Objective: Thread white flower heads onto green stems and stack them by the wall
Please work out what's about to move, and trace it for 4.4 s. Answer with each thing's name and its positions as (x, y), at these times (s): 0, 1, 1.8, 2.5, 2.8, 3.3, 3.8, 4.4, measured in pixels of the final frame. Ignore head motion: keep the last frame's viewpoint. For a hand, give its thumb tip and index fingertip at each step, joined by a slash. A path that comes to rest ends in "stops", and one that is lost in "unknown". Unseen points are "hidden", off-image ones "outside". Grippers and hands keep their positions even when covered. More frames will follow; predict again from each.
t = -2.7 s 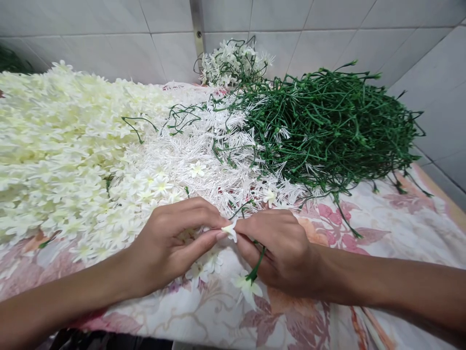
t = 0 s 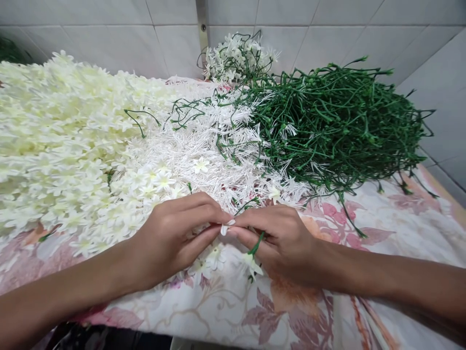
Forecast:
green stem with a white flower on its tip: (258, 241) (247, 219) (249, 224) (262, 236) (246, 229) (246, 241) (252, 244) (251, 244)
white flower head: (226, 227) (221, 215) (217, 202) (229, 215) (228, 209) (220, 211) (226, 217) (226, 225)
white plastic stamen tuft: hidden hidden (225, 204) (228, 212) (222, 207) (215, 207) (219, 211) (221, 218)
left hand: (218, 222)/(232, 222) (223, 216)/(223, 218) (216, 200)/(207, 205) (235, 232)/(234, 207) (228, 210)/(227, 216) (222, 204)/(219, 213) (220, 210)/(219, 217) (219, 217)/(222, 223)
right hand: (230, 229)/(233, 240) (234, 219)/(233, 220) (242, 218)/(235, 220) (236, 220)/(234, 227) (237, 223)/(234, 220) (232, 226)/(235, 238) stops

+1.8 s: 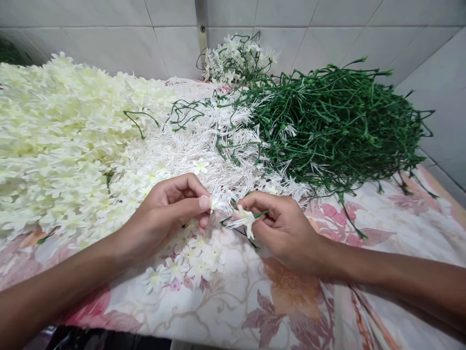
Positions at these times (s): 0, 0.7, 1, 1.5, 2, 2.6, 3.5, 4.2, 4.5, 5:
green stem with a white flower on its tip: (249, 226) (262, 237) (245, 230) (246, 242) (252, 245) (251, 246) (250, 246) (259, 249) (256, 247) (255, 245)
white flower head: (216, 203) (229, 216) (228, 210) (220, 212) (225, 219) (226, 226) (228, 227) (227, 219) stops
white plastic stamen tuft: (224, 205) (227, 213) (222, 208) (214, 208) (218, 213) (221, 219) (222, 222) (220, 212) stops
left hand: (215, 202)/(207, 207) (235, 234)/(233, 208) (227, 212)/(226, 217) (222, 206)/(219, 215) (220, 211)/(219, 218) (218, 218)/(222, 225) (218, 219)/(224, 226) (227, 214)/(225, 222) (223, 212)/(221, 220) (220, 212)/(220, 217)
right hand: (241, 219)/(235, 222) (235, 221)/(233, 228) (236, 224)/(234, 221) (231, 227)/(234, 240) (232, 224)/(237, 240) (234, 226)/(236, 237) (236, 227)/(240, 240) (232, 230)/(228, 217) (235, 217)/(229, 223) (234, 217)/(240, 232)

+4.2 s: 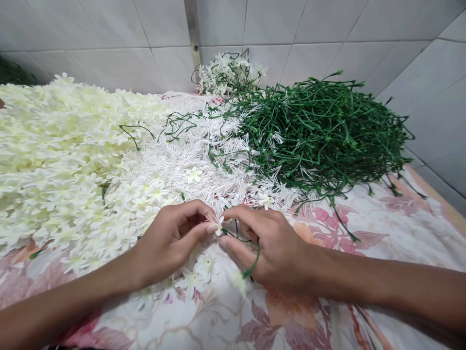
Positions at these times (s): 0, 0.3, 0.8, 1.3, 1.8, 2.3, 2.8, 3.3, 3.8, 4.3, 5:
green stem with a white flower on its tip: (250, 257) (248, 255) (247, 252) (245, 247) (245, 248) (245, 251) (247, 244) stops
white flower head: (219, 227) (217, 223) (217, 224) (219, 228) (219, 231) (218, 231) (219, 218) (219, 221) (221, 215) (219, 217) (225, 216)
left hand: (218, 222)/(217, 230) (215, 220)/(213, 228) (212, 220)/(212, 225) (208, 223)/(213, 227) (211, 225)/(215, 231) (209, 225)/(215, 230) (218, 236)/(219, 212) (214, 225)/(220, 219) (211, 217)/(214, 223) (210, 216)/(214, 224) (195, 212)/(202, 195)
right hand: (224, 238)/(220, 225) (227, 225)/(222, 230) (226, 224)/(232, 239) (229, 227)/(234, 242) (230, 230)/(234, 245) (228, 231)/(234, 246) (233, 226)/(246, 237) (233, 226)/(241, 238) (233, 225)/(241, 239) (231, 225)/(235, 240) (230, 224)/(239, 235)

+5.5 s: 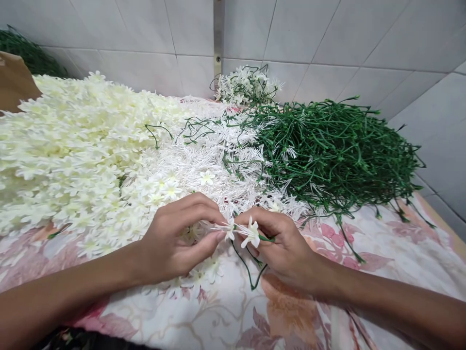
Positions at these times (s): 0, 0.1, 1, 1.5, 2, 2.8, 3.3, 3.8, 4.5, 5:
left hand: (219, 228)/(228, 228) (221, 226)/(227, 230) (222, 226)/(229, 229) (222, 224)/(226, 229) (219, 226)/(228, 230) (223, 229)/(226, 222) (222, 229)/(228, 231) stops
right hand: (241, 237)/(243, 246) (241, 236)/(238, 246) (235, 232)/(240, 244) (236, 227)/(240, 241) (237, 233)/(240, 246) (237, 230)/(245, 243) stops

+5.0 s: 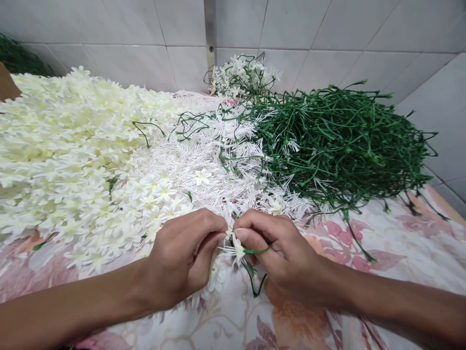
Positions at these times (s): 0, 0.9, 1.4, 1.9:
green stem with a white flower on its tip: (253, 261) (253, 261) (256, 253) (255, 249)
white flower head: (229, 233) (231, 235) (229, 225) (229, 222)
left hand: (216, 229)/(228, 239) (220, 228)/(230, 242) (219, 220)/(225, 226) (218, 224)/(223, 224)

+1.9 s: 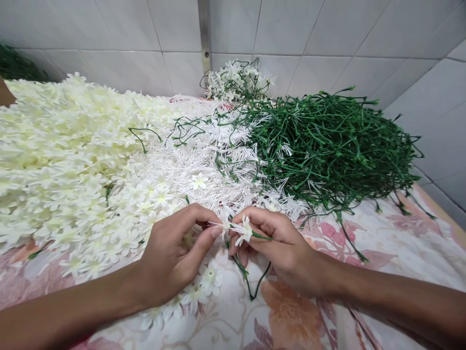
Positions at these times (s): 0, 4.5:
right hand: (234, 234)/(235, 246) (333, 41)/(323, 53)

